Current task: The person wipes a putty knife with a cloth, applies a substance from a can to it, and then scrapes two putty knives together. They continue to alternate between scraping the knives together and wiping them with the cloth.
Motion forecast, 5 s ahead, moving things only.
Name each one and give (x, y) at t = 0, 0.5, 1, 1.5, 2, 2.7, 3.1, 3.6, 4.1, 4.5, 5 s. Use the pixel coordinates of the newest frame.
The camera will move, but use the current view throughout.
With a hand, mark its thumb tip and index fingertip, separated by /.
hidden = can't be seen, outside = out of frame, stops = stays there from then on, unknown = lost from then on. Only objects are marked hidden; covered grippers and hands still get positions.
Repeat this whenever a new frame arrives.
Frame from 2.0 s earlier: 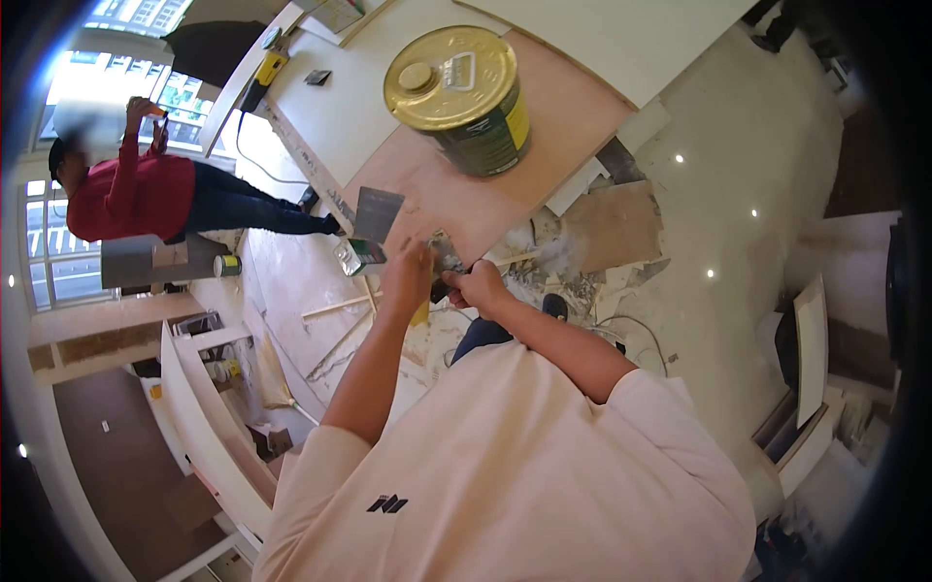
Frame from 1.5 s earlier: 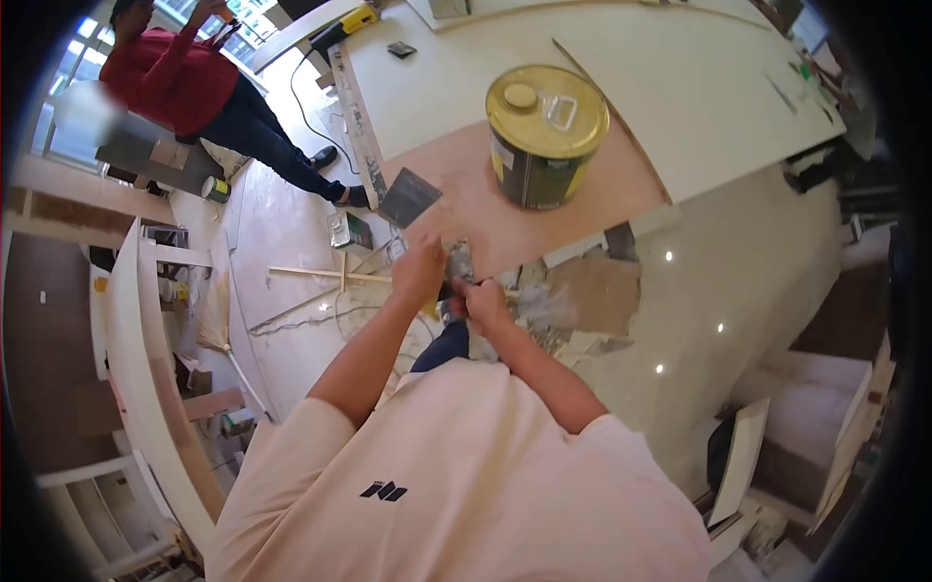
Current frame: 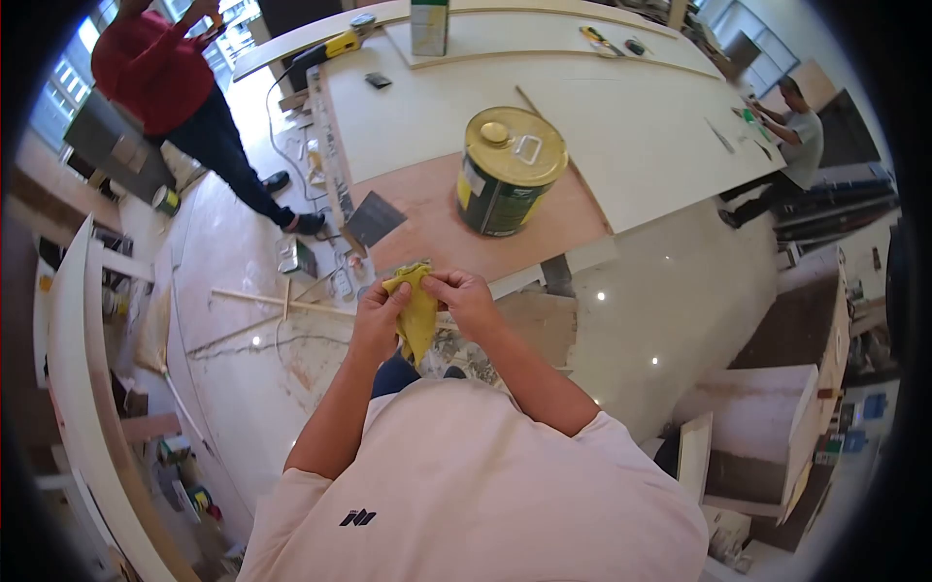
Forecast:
yellow cloth: (417, 308) (421, 217) (443, 189) (391, 230) (367, 261) (364, 269) (364, 272) (382, 227) (414, 212) (375, 279) (399, 275)
stained putty knife with black grip: (400, 269) (400, 269) (400, 269) (400, 269) (400, 269) (400, 269) (400, 269) (400, 269) (400, 269) (400, 269) (419, 286)
round green can with gold lid: (508, 172) (508, 172) (510, 170) (428, 174) (403, 185) (398, 194) (396, 197) (426, 165) (502, 170) stops
left hand: (405, 286)/(411, 280) (406, 193)/(420, 186) (428, 160)/(440, 158) (371, 197)/(382, 189) (349, 235)/(355, 228) (352, 242)/(359, 237) (352, 245)/(360, 240) (370, 196)/(378, 187) (402, 181)/(413, 174) (378, 254)/(386, 246) (396, 292)/(402, 278)
right hand: (428, 280)/(421, 280) (568, 158)/(574, 164) (553, 138)/(552, 139) (458, 143)/(459, 121) (367, 168)/(366, 149) (344, 190)/(344, 174) (338, 199)/(338, 183) (452, 128)/(454, 113) (556, 139)/(551, 132) (514, 224)/(520, 223) (420, 309)/(431, 318)

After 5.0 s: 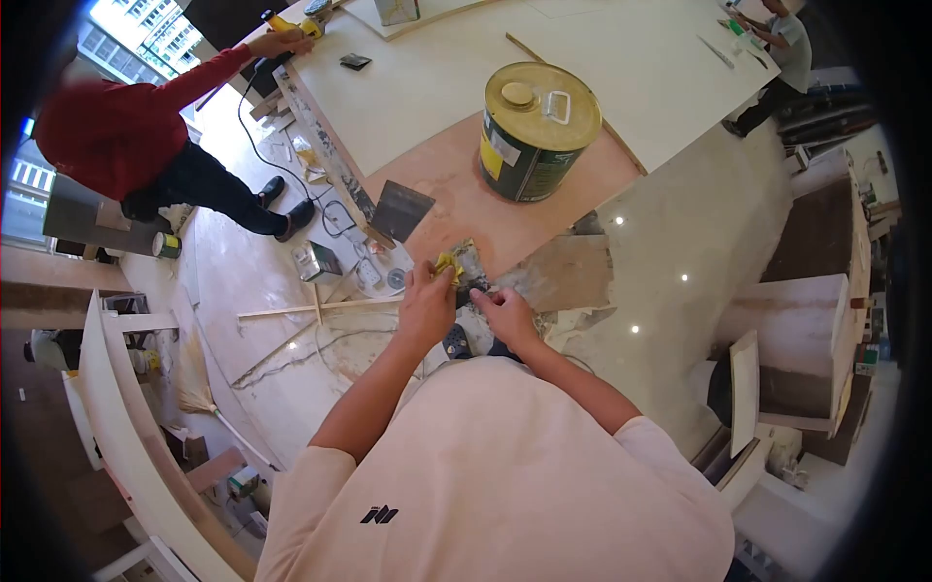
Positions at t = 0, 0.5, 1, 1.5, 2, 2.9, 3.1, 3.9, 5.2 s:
yellow cloth: (446, 268) (453, 266) (478, 241) (445, 268) (441, 275) (444, 278) (443, 258) (453, 272) (460, 249)
left hand: (448, 287)/(450, 270) (453, 273)/(449, 270) (475, 245)/(472, 242) (441, 270)/(442, 267) (440, 279)/(434, 274) (443, 283)/(437, 283) (444, 258)/(436, 259) (454, 273)/(440, 270) (461, 246)/(450, 250)
right hand: (474, 296)/(487, 301) (468, 286)/(473, 301) stops

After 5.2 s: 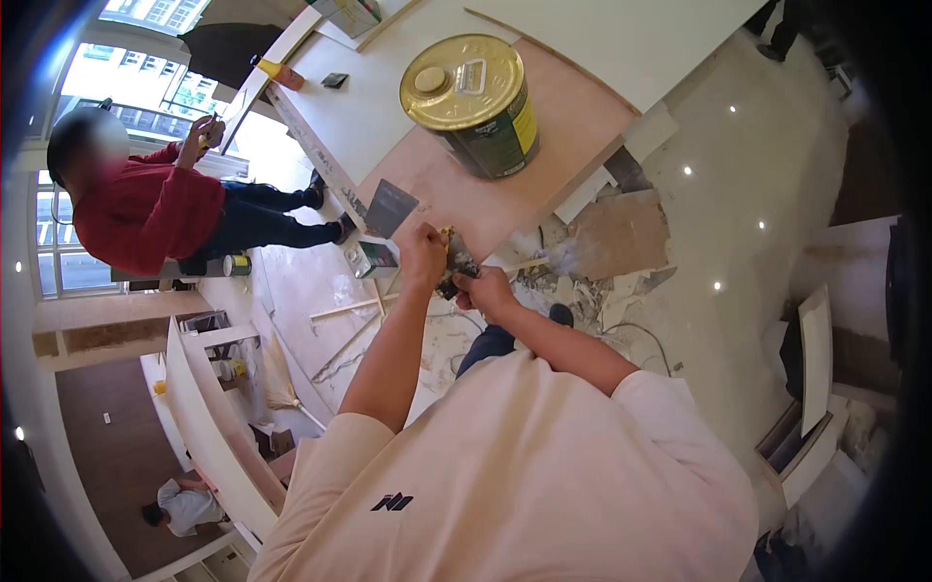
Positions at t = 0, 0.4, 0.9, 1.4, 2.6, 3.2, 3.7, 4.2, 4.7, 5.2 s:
yellow cloth: (444, 237) (445, 252) (453, 251) (450, 250) (416, 244) (416, 259) (432, 341) (378, 386) (357, 419) (348, 410)
stained putty knife with black grip: (457, 260) (459, 260) (463, 260) (460, 260) (447, 266) (447, 265) (422, 282) (378, 339) (360, 367) (335, 366)
left hand: (444, 235)/(435, 240) (443, 251)/(434, 253) (451, 248)/(444, 254) (442, 244)/(438, 246) (416, 250)/(410, 253) (418, 262)/(412, 267) (402, 291)/(416, 295) (373, 342)/(373, 346) (341, 385)/(344, 387) (329, 373)/(336, 367)
right hand: (455, 275)/(460, 284) (455, 278)/(462, 285) (456, 277)/(461, 285) (456, 275)/(461, 285) (454, 272)/(461, 282) (458, 281)/(466, 289) (434, 293)/(440, 299) (369, 334)/(355, 310) (350, 312)/(354, 311) (322, 342)/(329, 337)

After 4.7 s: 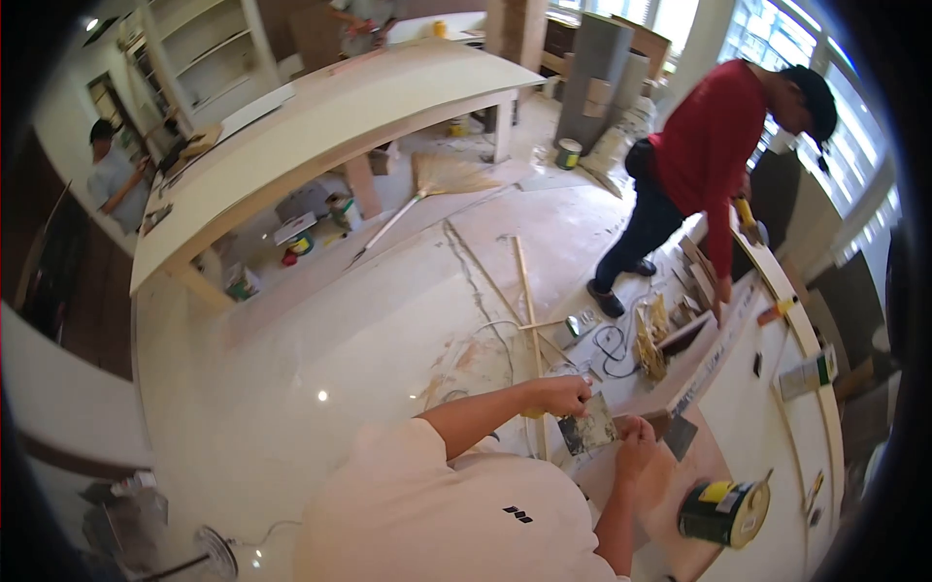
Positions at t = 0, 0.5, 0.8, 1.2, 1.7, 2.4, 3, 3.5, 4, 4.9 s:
yellow cloth: (534, 413) (552, 412) (576, 432) (577, 422) (608, 453) (659, 481) (670, 468) (654, 480) (646, 485) (660, 491)
stained putty knife with black grip: (587, 425) (602, 411) (619, 437) (621, 419) (649, 488) (642, 496) stops
left hand: (585, 416)/(575, 410) (595, 400)/(594, 404) (615, 428)/(611, 429) (613, 409)/(608, 411) (638, 446)/(634, 443) (656, 482)/(655, 478) (669, 469)/(670, 466) (650, 479)/(654, 477) (644, 481)/(648, 480) (655, 486)/(658, 486)
right hand: (635, 422)/(630, 420) (634, 412)/(629, 409) (653, 440)/(649, 441) (656, 454)/(662, 449) (645, 499)/(643, 499) (636, 496)/(625, 499) (640, 506)/(629, 508) (638, 498)/(622, 502) stops

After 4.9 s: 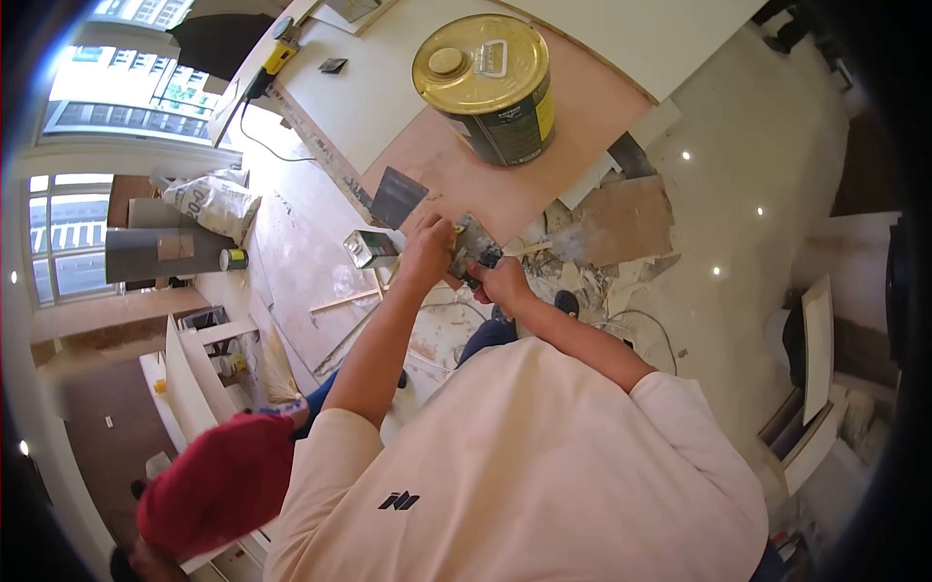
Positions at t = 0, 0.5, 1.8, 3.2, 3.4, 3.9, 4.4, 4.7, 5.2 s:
yellow cloth: (456, 230) (445, 245) (434, 246) (435, 267) (443, 249) (391, 252) (459, 226) (463, 220) hidden
left hand: (448, 241)/(447, 237) (439, 248)/(442, 245) (433, 241)/(431, 240) (438, 253)/(436, 252) (443, 248)/(441, 245) (449, 236)/(447, 237) (456, 227)/(455, 224) (460, 207)/(455, 207) (477, 231)/(478, 226)
right hand: (469, 263)/(476, 282) (470, 262)/(478, 281) (469, 261)/(479, 279) (474, 260)/(485, 271) (471, 260)/(481, 271) (470, 262)/(482, 274) (472, 260)/(483, 267) (471, 262)/(483, 270) (457, 263)/(468, 263)

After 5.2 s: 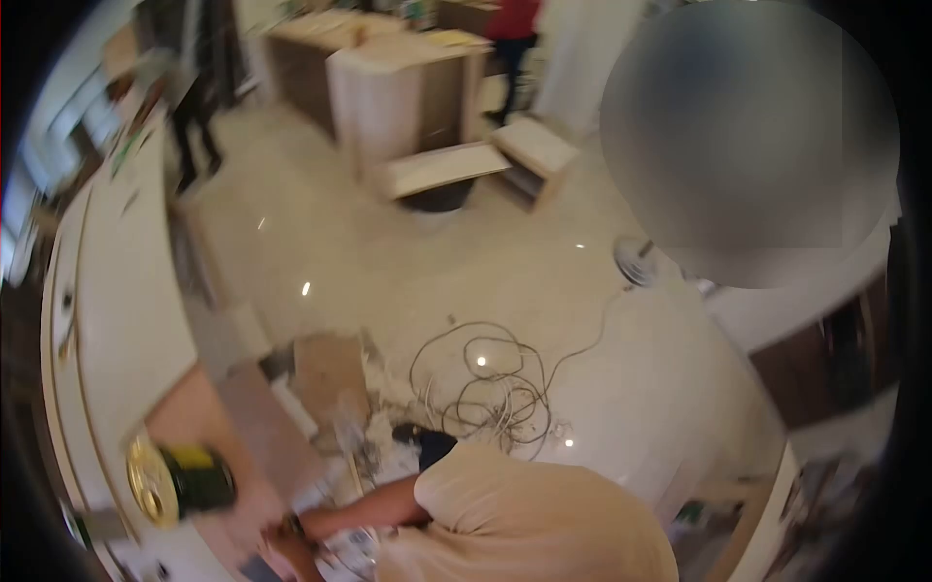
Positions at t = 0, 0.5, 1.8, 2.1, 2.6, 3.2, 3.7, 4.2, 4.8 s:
yellow cloth: hidden hidden outside outside (247, 549) (266, 568) hidden hidden hidden
stained putty knife with black grip: (291, 525) (287, 522) (294, 530) (301, 530) (298, 538) (303, 536) (326, 520) (335, 509) (308, 508)
left hand: (284, 526)/(280, 523) (280, 512)/(277, 514) (293, 540)/(292, 539) (275, 536)/(273, 536) (253, 546)/(250, 546) (346, 531)/(340, 514) (332, 519)/(331, 502) (334, 511)/(338, 497) (303, 530)/(313, 520)
right hand: (308, 545)/(311, 537) (294, 526)/(300, 523) (305, 531)/(315, 527) (308, 533)/(319, 529) (304, 531)/(316, 530) (322, 536)/(332, 534) (313, 500)/(321, 495) (326, 485)/(341, 488) (604, 101)/(596, 102)

